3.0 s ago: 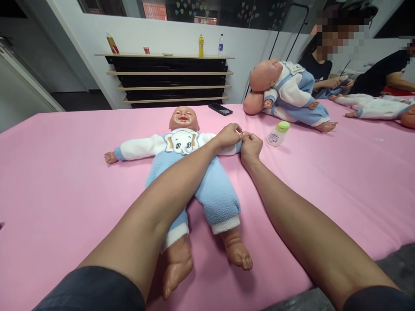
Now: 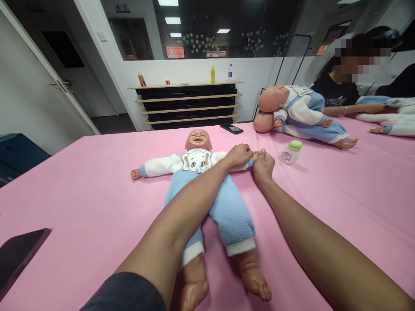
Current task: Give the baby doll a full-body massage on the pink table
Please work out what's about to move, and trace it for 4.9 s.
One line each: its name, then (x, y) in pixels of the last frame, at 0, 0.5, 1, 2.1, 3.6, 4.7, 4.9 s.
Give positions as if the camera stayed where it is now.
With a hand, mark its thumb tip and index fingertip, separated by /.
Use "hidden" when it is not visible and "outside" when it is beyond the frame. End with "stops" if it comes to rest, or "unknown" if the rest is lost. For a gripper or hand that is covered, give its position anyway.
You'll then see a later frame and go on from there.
left hand: (252, 152)/(252, 152) (254, 152)/(252, 153) (253, 150)/(248, 154) (250, 150)/(249, 154) (229, 130)/(232, 127) (145, 164)/(138, 155) (143, 158)/(145, 157)

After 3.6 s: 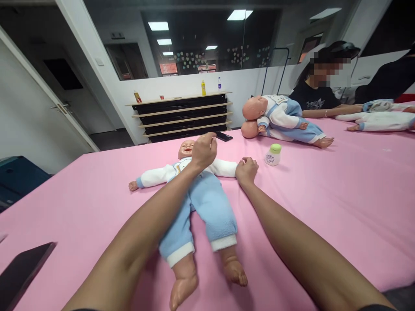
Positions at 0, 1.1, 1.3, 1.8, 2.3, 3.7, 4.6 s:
left hand: (212, 141)/(215, 137) (141, 176)/(134, 168) (139, 171)/(140, 170) (140, 170)/(145, 172) (139, 171)/(147, 172) (142, 171)/(144, 169) (143, 172)/(143, 165)
right hand: (243, 162)/(243, 160) (144, 166)/(144, 169) (147, 170)/(141, 168) (138, 168)/(141, 171) (139, 171)/(136, 169) (141, 169)/(142, 168) (138, 169)/(142, 173)

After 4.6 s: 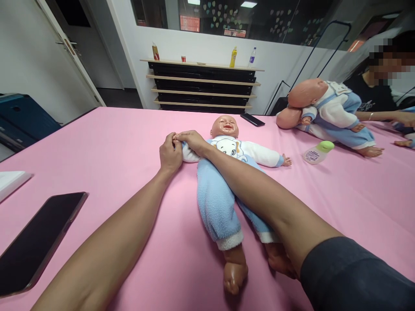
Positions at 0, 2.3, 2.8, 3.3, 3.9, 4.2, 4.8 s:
baby doll in blue and white elephant outfit: (228, 170) (223, 170) (225, 170) (227, 169) (225, 171) (223, 171) (238, 176)
right hand: (175, 135)/(177, 140) (181, 127)/(184, 134) (181, 133)/(180, 135) (179, 132)/(179, 140) (187, 124)/(186, 132) (221, 146)/(212, 145) (286, 267)/(273, 244)

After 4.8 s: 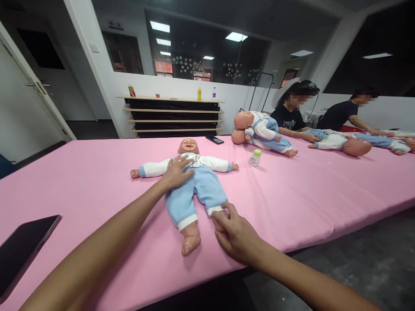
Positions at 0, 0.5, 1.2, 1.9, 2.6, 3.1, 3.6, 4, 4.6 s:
baby doll in blue and white elephant outfit: (192, 179) (192, 168) (194, 164) (193, 165) (189, 167) stops
small metal nail clipper: (211, 216) (202, 193) (203, 188) (202, 195) hidden hidden (201, 192) (202, 191) (202, 196)
left hand: (192, 169)/(193, 159) (198, 155)/(197, 150) (197, 215)/(204, 209) (199, 212)/(204, 202) (210, 191)/(209, 177) (212, 190)/(213, 179) (212, 191)/(212, 181) (214, 191)/(218, 185) (214, 203)/(213, 179)
right hand: (221, 230)/(213, 217) (209, 201)/(205, 195) (212, 198)/(205, 195) (209, 200)/(205, 196) (207, 197)/(203, 199) (211, 194)/(205, 186) (213, 193)/(205, 185) (213, 188)/(207, 192) (210, 193)/(207, 191)

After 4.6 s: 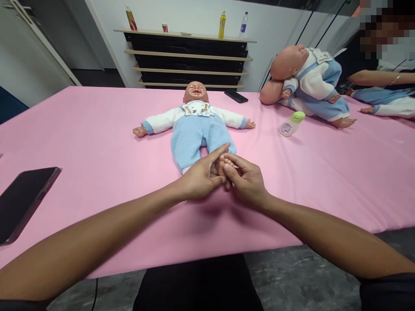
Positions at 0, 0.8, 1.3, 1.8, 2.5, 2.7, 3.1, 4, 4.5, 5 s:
small metal nail clipper: (214, 168) (217, 160) (216, 162) (215, 159) (214, 158) (214, 158) (215, 160) hidden hidden (216, 162)
left hand: (231, 179)/(231, 146) (232, 176)/(230, 149) (229, 177)/(227, 151) (227, 171)/(225, 149) (227, 167)/(227, 149) (227, 167)/(227, 148) (228, 167)/(229, 152) (227, 174)/(233, 160) (227, 175)/(230, 155) (228, 175)/(227, 151)
right hand: (227, 166)/(221, 162) (228, 164)/(226, 163) (233, 156)/(225, 164) (231, 164)/(222, 154) (231, 163)/(223, 150) (229, 164)/(223, 148) (230, 162)/(226, 153) (225, 165)/(240, 175) (231, 161)/(230, 165) (223, 168)/(220, 167)

